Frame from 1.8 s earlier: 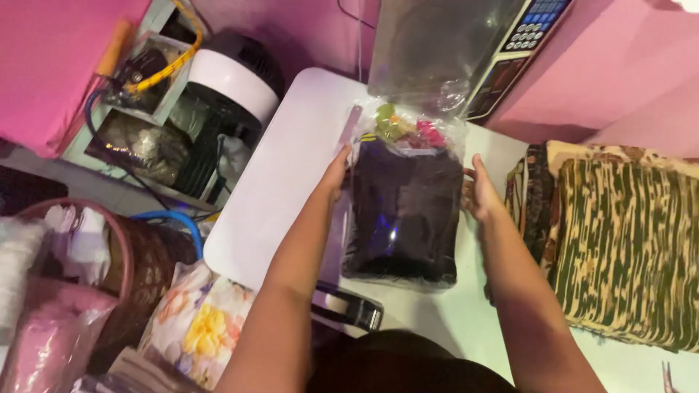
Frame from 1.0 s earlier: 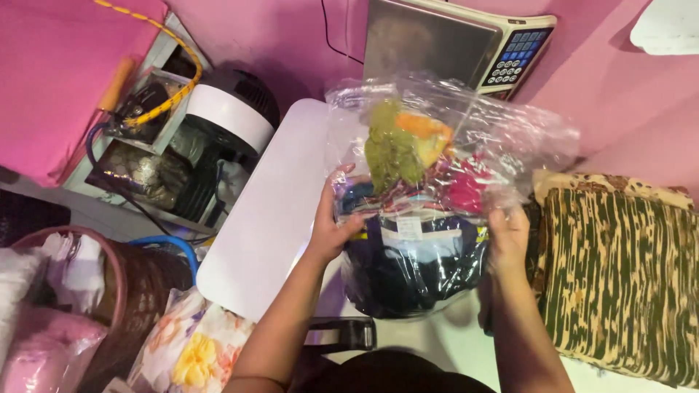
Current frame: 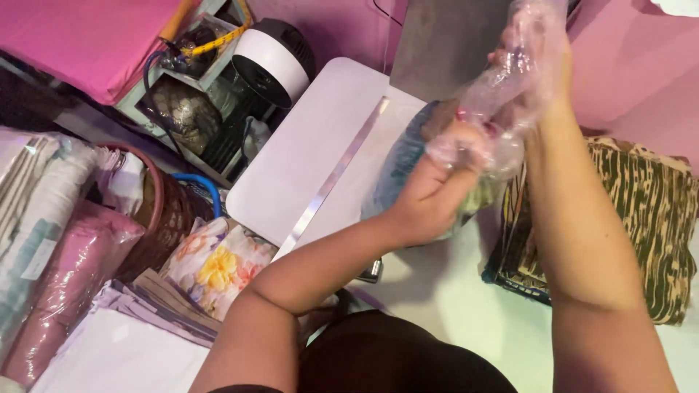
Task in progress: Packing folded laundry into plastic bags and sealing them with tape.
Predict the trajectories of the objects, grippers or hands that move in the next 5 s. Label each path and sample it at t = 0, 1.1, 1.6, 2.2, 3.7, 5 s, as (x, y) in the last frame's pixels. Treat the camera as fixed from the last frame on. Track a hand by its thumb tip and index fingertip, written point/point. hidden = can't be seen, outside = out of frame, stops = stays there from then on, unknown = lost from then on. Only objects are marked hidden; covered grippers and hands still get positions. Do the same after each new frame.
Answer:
clear plastic bag of folded clothes: (437, 164) (461, 157) (450, 145) (445, 168) (457, 161) (458, 162)
long metal ruler: (336, 175) (336, 175) (336, 175) (336, 175) (422, 84) (436, 70)
left hand: (478, 166)/(484, 163) (432, 57)/(435, 41) (416, 82)/(395, 37) (322, 195)/(314, 182) (392, 60)/(385, 51) (370, 41)/(368, 26)
right hand: (529, 16)/(527, 17) (606, 149)/(581, 151) (577, 118)/(578, 100) (607, 154)/(593, 145) (607, 111)/(584, 125) (659, 85)/(629, 90)

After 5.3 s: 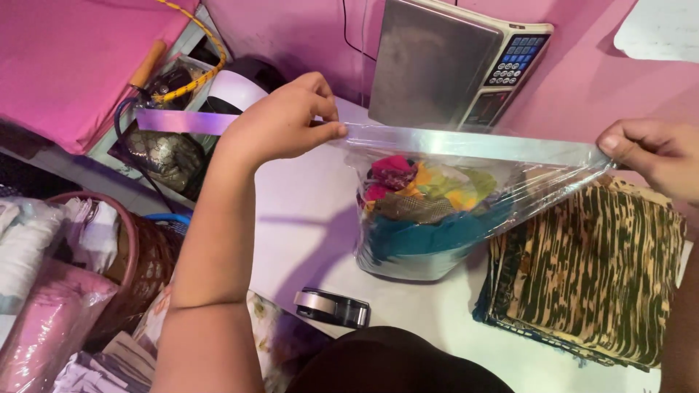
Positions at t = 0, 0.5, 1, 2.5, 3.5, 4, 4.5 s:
clear plastic bag of folded clothes: (435, 213) (438, 214) (436, 218) (385, 194) (413, 186) (416, 220) (421, 222)
long metal ruler: (382, 138) (378, 148) (381, 155) (350, 263) (382, 145) (360, 156) (348, 159)
left hand: (347, 132)/(336, 122) (349, 148)/(341, 154) (360, 147)/(348, 147) (314, 240)/(298, 254) (317, 144)/(297, 151) (332, 152)/(318, 149) (326, 158)/(318, 128)
right hand: (605, 145)/(593, 160) (574, 171)/(569, 181) (559, 180)/(566, 190) (439, 270)/(455, 285) (518, 173)/(542, 182) (527, 184)/(542, 171) (544, 186)/(543, 174)

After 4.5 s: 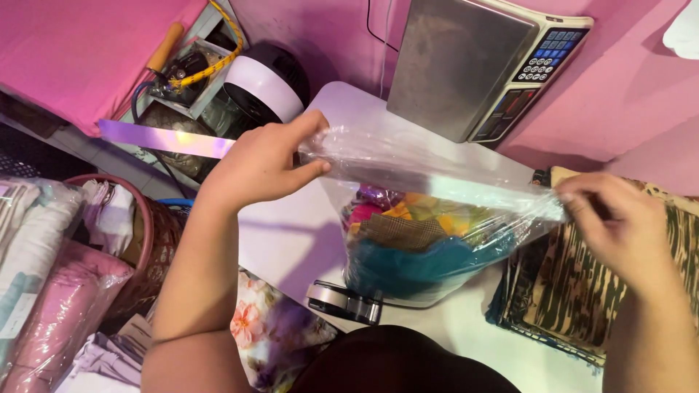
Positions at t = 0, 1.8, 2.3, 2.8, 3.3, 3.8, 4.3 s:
clear plastic bag of folded clothes: (426, 231) (419, 259) (416, 248) stops
long metal ruler: (349, 167) (406, 113) (310, 240) (312, 250) stops
left hand: (326, 165)/(319, 133) (265, 157)/(284, 112) (315, 238)/(315, 223) (325, 309)/(319, 300) outside outside outside
right hand: (560, 201)/(560, 189) (666, 170)/(694, 125) (510, 272)/(523, 264) (469, 308)/(507, 278) outside outside outside

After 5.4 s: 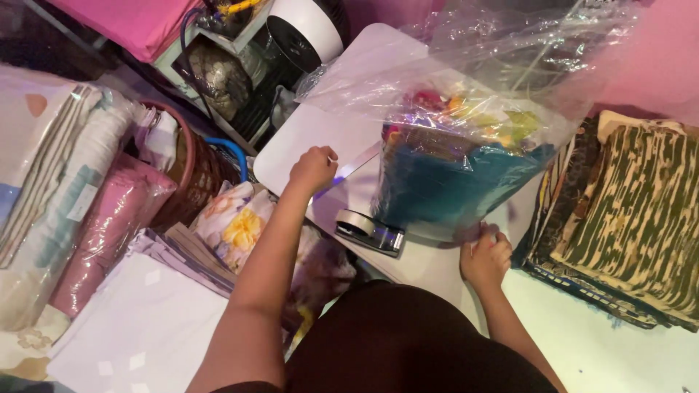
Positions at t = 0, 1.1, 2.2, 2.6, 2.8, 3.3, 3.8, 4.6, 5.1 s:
clear plastic bag of folded clothes: (459, 158) (464, 147) (472, 152) (470, 151) (468, 146) (466, 156) (465, 164) (479, 59) (424, 106)
long metal ruler: (355, 164) (426, 92) (462, 82) (457, 85) (447, 81) (434, 92) (437, 109) (452, 18) (421, 183)
pink-handled scissors: (481, 235) (488, 219) stops
left hand: (334, 164)/(333, 160) (359, 82)/(371, 69) (385, 37)/(386, 26) (374, 27)/(382, 4) (386, 46)/(386, 40) (389, 56)/(377, 65) (389, 77)/(378, 84) outside/(366, 1) (357, 174)/(345, 182)
right hand: (464, 244)/(487, 224) (597, 102)/(612, 50) (655, 84)/(647, 106) (660, 96)/(634, 99) (643, 98)/(632, 111) (596, 134)/(593, 139) (594, 150)/(593, 149) (611, 10)/(621, 42) (488, 162)/(499, 181)

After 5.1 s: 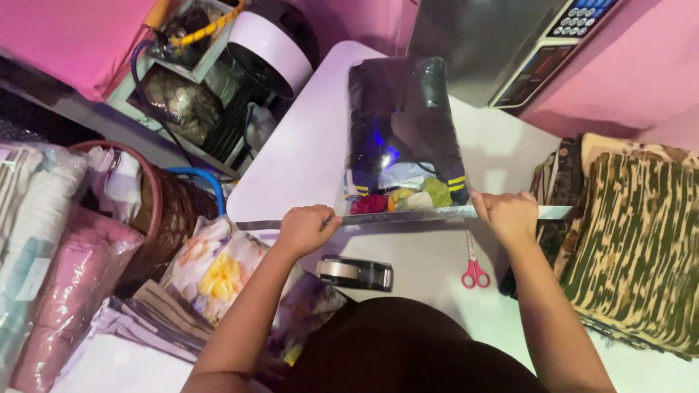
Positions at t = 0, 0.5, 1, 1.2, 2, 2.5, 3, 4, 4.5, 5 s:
clear plastic bag of folded clothes: (402, 140) (401, 149) (397, 152) (398, 155) (397, 148) (401, 156) (399, 157) (398, 154) (395, 130) (392, 178)
long metal ruler: (406, 216) (405, 227) (399, 228) (397, 232) (398, 227) (396, 231) (396, 234) (398, 231) (408, 190) (395, 119)
pink-handled scissors: (473, 264) (468, 252) (447, 248) (434, 245) (358, 240) (408, 224) (432, 235) (483, 259) stops
left hand: (338, 218)/(327, 226) (336, 225)/(330, 230) (337, 225)/(329, 233) (338, 227)/(331, 234) (341, 228)/(334, 234) (341, 229)/(335, 235) (341, 228)/(335, 232) (336, 228)/(331, 232) (316, 175)/(310, 189) (309, 135)/(288, 113)
right hand: (474, 194)/(487, 211) (450, 265)/(473, 245) (445, 237)/(453, 244) (437, 239)/(451, 247) (367, 232)/(384, 233) (412, 212)/(431, 224) (444, 213)/(455, 202) (406, 181)/(423, 147) (471, 203)/(475, 188) (490, 134)/(510, 119)

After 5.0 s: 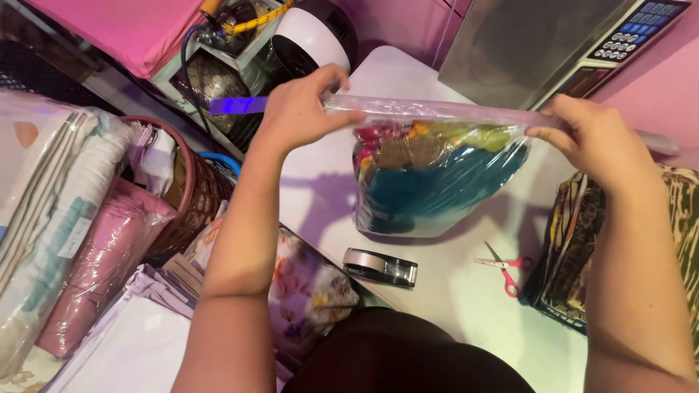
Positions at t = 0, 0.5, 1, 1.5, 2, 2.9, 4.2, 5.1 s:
clear plastic bag of folded clothes: (431, 169) (434, 129) (433, 120) (426, 161) (421, 151) stops
long metal ruler: (442, 111) (449, 51) (444, 169) (429, 224) (421, 228) stops
left hand: (360, 117)/(340, 94) (363, 52)/(348, 59) (366, 164)/(352, 181) (367, 220)/(359, 226) (365, 229)/(359, 231) (367, 225)/(359, 231) (370, 256)/(357, 237) (370, 253)/(357, 238)
right hand: (532, 136)/(553, 123) (527, 65)/(540, 69) (518, 171)/(513, 168) (478, 218)/(485, 214) (442, 184)/(453, 155) (439, 222)/(443, 208) (436, 241)/(428, 244) (427, 211)/(420, 233)

